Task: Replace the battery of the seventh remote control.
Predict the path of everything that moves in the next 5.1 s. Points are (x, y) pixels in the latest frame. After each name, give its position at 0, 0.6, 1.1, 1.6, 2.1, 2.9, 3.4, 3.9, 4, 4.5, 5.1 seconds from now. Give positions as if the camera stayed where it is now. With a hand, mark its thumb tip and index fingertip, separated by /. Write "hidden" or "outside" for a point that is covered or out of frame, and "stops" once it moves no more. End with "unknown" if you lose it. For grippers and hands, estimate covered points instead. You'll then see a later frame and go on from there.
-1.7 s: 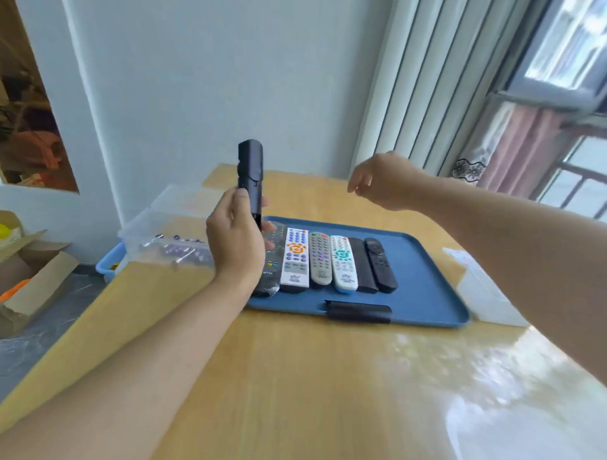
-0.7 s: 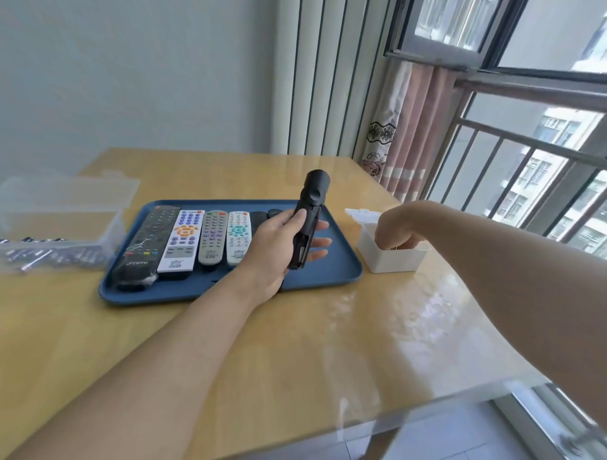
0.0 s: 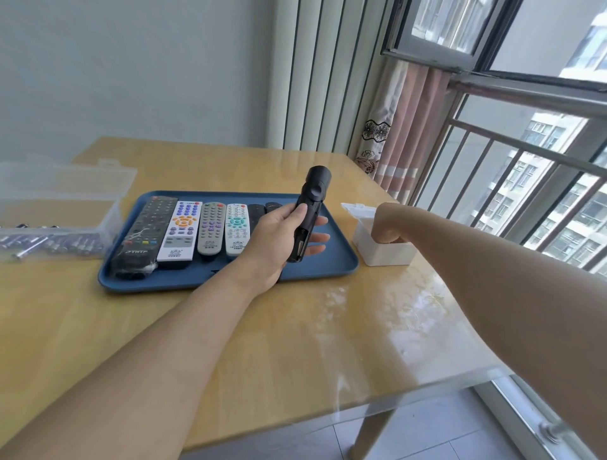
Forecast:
slim black remote control: (308, 212) (305, 212) (303, 210) (294, 208) (248, 191) (252, 196) (262, 204) (269, 210) (269, 211) (275, 208) (272, 205)
red and black battery: hidden hidden hidden hidden (292, 190) (299, 217) (298, 211) (292, 209) (293, 209) (284, 210) (281, 215)
left hand: (302, 208)/(317, 211) (298, 206)/(313, 208) (296, 204)/(311, 207) (287, 202)/(303, 205) (243, 190)/(257, 186) (249, 189)/(257, 189) (257, 203)/(272, 201) (260, 203)/(283, 211) (262, 206)/(284, 211) (295, 219)/(288, 206) (289, 228)/(287, 203)
right hand: (390, 234)/(389, 234) (386, 245)/(374, 245) (383, 237)/(387, 235) (386, 235)/(387, 233) (291, 188)/(287, 187) (294, 203)/(282, 201) (295, 197)/(295, 200) (289, 187)/(284, 196) (292, 187)/(282, 195) (284, 190)/(292, 197) (282, 200)/(286, 204)

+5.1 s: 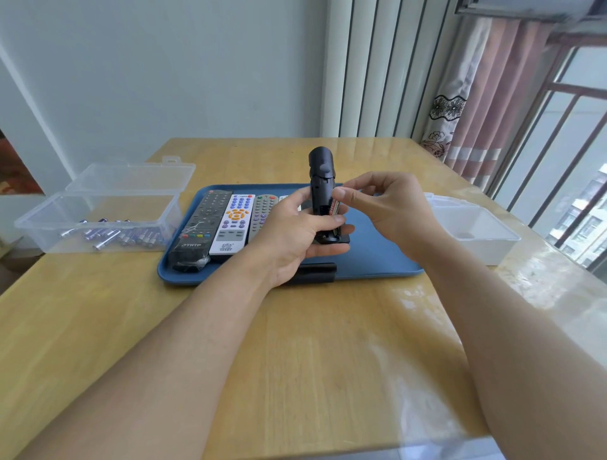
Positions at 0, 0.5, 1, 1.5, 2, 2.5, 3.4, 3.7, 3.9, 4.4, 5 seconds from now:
slim black remote control: (324, 194) (327, 196) (313, 191) (288, 180) (284, 177) (278, 185) (286, 185) (279, 186) (277, 185) (280, 190) (281, 189)
red and black battery: (335, 206) (329, 219) (319, 221) (306, 211) (306, 208) (307, 211) (319, 196) (317, 198) (314, 198) (316, 194) (316, 200)
red and black battery: hidden hidden hidden (363, 190) (333, 190) (338, 174) (328, 187) (321, 189) (318, 190) (319, 183) (342, 172)
left hand: (344, 220)/(341, 192) (318, 199)/(344, 204) (319, 204)/(330, 197) (303, 197)/(305, 185) (300, 193)/(297, 180) (301, 198)/(295, 185) (311, 185)/(309, 185) (312, 189)/(302, 186) (309, 188)/(299, 185) (312, 187)/(313, 186) (296, 189)/(295, 190)
right hand: (335, 188)/(340, 193) (330, 201)/(331, 202) (345, 166)/(356, 188) (355, 194)/(358, 189) (337, 197)/(333, 184) (344, 181)/(336, 179) (331, 192)/(340, 188) (333, 191)/(330, 183) (330, 193)/(325, 183) (327, 190)/(330, 173) (350, 169)/(335, 170)

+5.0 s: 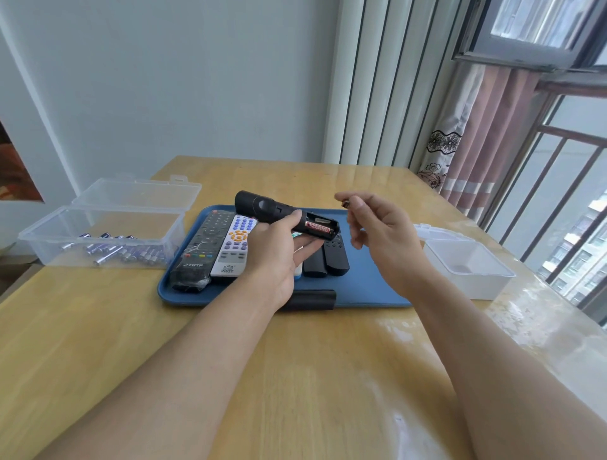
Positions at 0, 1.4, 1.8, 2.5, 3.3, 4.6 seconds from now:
slim black remote control: (285, 215) (285, 216) (292, 211) (261, 211) (258, 207) (296, 209)
black battery cover: (305, 300) (305, 300) (305, 300) (305, 300) (337, 208) (319, 216)
red and black battery: (319, 228) (319, 231) (326, 230) (297, 217) (292, 214) hidden
red and black battery: (346, 203) (324, 223) (330, 221) (301, 210) (294, 208) hidden
left hand: (300, 216)/(299, 216) (314, 219)/(305, 218) (322, 218)/(313, 215) (291, 210)/(279, 210) (226, 186)/(259, 198) (308, 209)/(252, 179)
right hand: (354, 201)/(339, 201) (332, 222)/(327, 215) (341, 226)/(336, 212) (302, 310)/(298, 281) (335, 229)/(344, 205) (349, 214)/(332, 216)

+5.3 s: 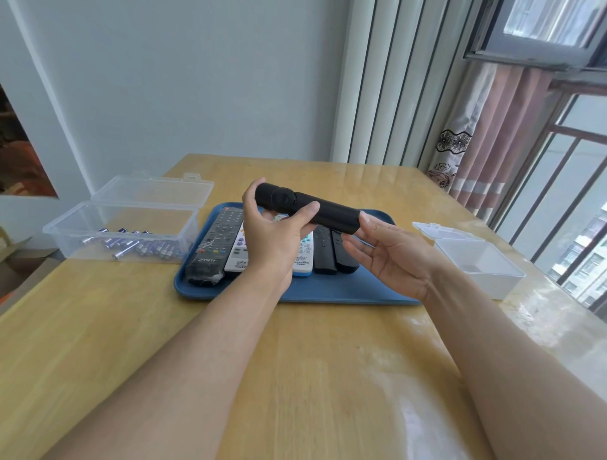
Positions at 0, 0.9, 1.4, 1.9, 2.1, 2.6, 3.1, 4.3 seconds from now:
slim black remote control: (307, 208) (304, 208) (392, 211) (366, 238) (364, 241) (366, 245) (374, 239) (374, 239)
small white lidded plastic box: (478, 265) (478, 265) (478, 265) (478, 265) (478, 265) (478, 265) (478, 265) (462, 260)
left hand: (317, 207)/(271, 178) (311, 205)/(272, 177) (344, 242)/(340, 208) (345, 265)/(346, 246) (342, 263)/(347, 250) (345, 259)/(349, 239) (452, 273)/(427, 221) (460, 265)/(458, 237)
right hand: (359, 217)/(344, 215) (355, 217)/(340, 217) (398, 215)/(397, 199) (385, 256)/(367, 249) (384, 263)/(373, 264) (385, 259)/(363, 241) (475, 229)/(477, 234) (475, 238)/(475, 233)

